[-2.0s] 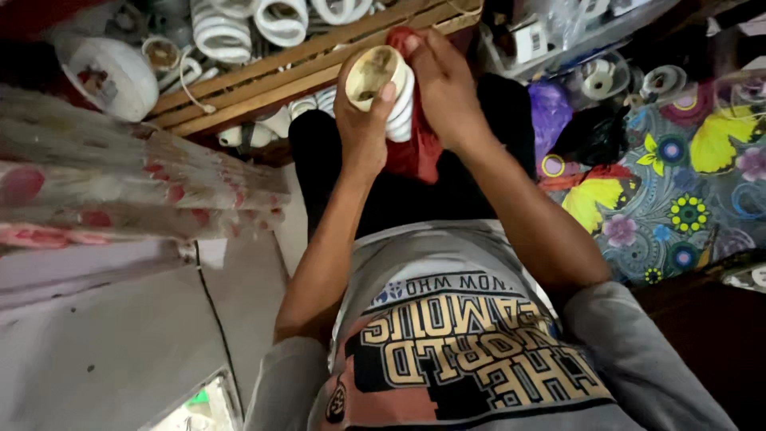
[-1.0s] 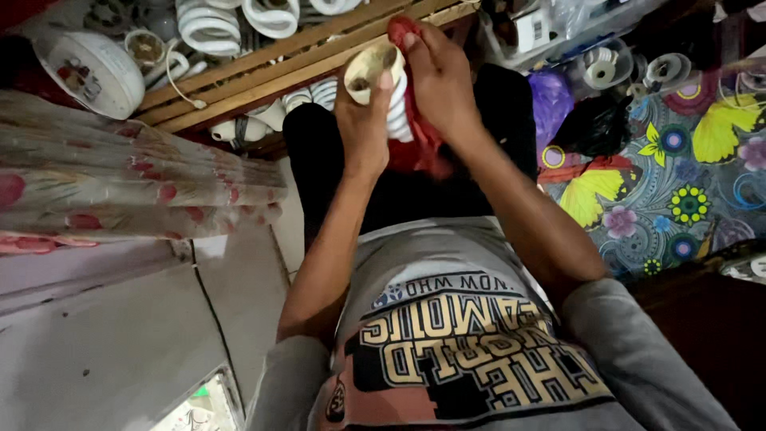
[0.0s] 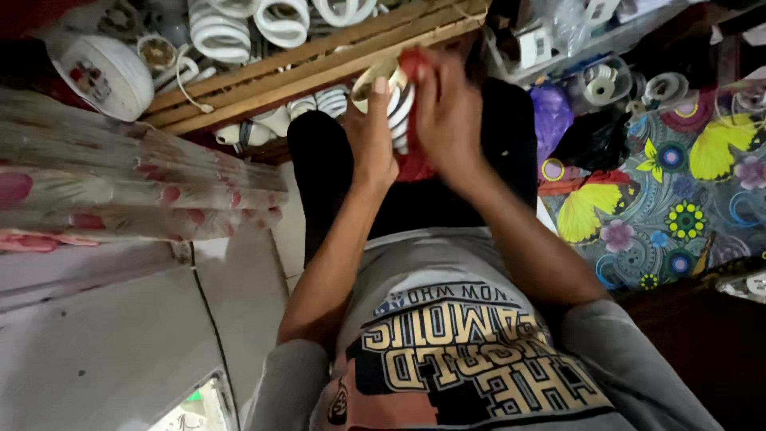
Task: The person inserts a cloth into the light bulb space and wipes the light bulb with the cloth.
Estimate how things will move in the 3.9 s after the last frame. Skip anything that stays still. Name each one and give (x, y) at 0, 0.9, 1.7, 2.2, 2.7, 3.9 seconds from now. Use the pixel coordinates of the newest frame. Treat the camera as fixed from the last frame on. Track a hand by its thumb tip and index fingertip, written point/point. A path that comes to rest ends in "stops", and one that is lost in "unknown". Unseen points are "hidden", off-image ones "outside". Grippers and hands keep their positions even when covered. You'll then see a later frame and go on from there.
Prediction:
red cloth: (415, 132) (392, 122) (419, 135) (420, 143) (419, 140) (406, 126)
left hand: (379, 82)/(375, 72) (366, 76)/(363, 70) (381, 74)/(374, 60) (377, 79)/(369, 64) (380, 79)/(368, 57) (372, 88)/(372, 79)
right hand: (426, 72)/(420, 52) (400, 117)/(400, 82) (426, 52)/(418, 53) (414, 53)/(407, 54) (426, 53)/(416, 54) (416, 107)/(412, 82)

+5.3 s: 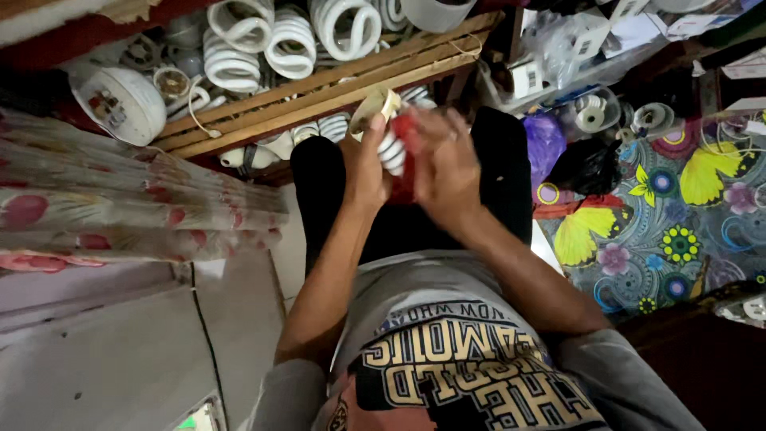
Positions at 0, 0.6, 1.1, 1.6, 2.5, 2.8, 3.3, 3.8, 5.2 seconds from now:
white spiral light bulb: (383, 132) (390, 136) (383, 117) (396, 128) (390, 122) (403, 134) (398, 117) (391, 130) (385, 137)
red cloth: (406, 153) (416, 159) (385, 158) (421, 159) (409, 147) (430, 169) (385, 151) (415, 157) (411, 168)
left hand: (383, 118)/(383, 121) (374, 104)/(368, 96) (360, 88)/(374, 88) (370, 84)/(385, 95) (393, 85)/(373, 93) (395, 113)/(396, 105) (385, 91)/(397, 100) (365, 86)/(381, 124) (363, 99)/(382, 130)
right hand: (423, 146)/(408, 135) (419, 109)/(412, 89) (392, 158)/(378, 142) (433, 93)/(421, 82) (411, 134)/(398, 128) (434, 93)/(421, 84) (389, 152)/(376, 149) (427, 111)/(418, 102) (421, 124)/(413, 112)

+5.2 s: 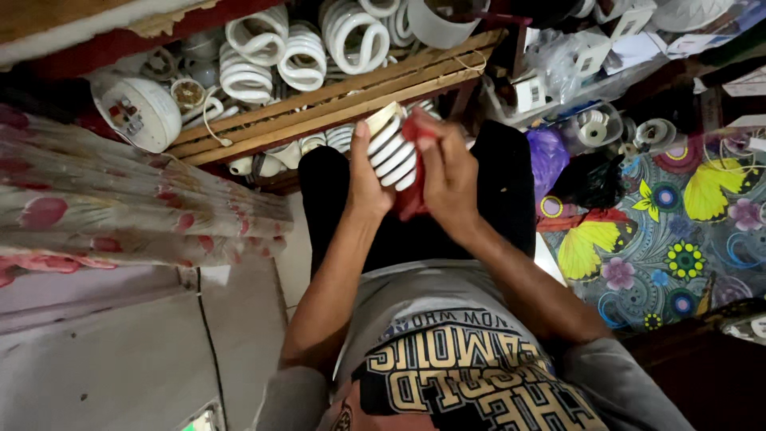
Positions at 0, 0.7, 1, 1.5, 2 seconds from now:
white spiral light bulb: (390, 147) (397, 162) (380, 152) (346, 106) (336, 72)
red cloth: (415, 177) (426, 190) (409, 187) (380, 157) (360, 134)
left hand: (370, 112)/(387, 141) (377, 124)/(375, 164) (355, 117)/(364, 150) (314, 75)/(337, 84) (316, 48)/(300, 50)
right hand: (425, 136)/(417, 124) (436, 147)/(428, 134) (433, 149)/(420, 128) (371, 116)/(387, 100) (364, 73)/(370, 73)

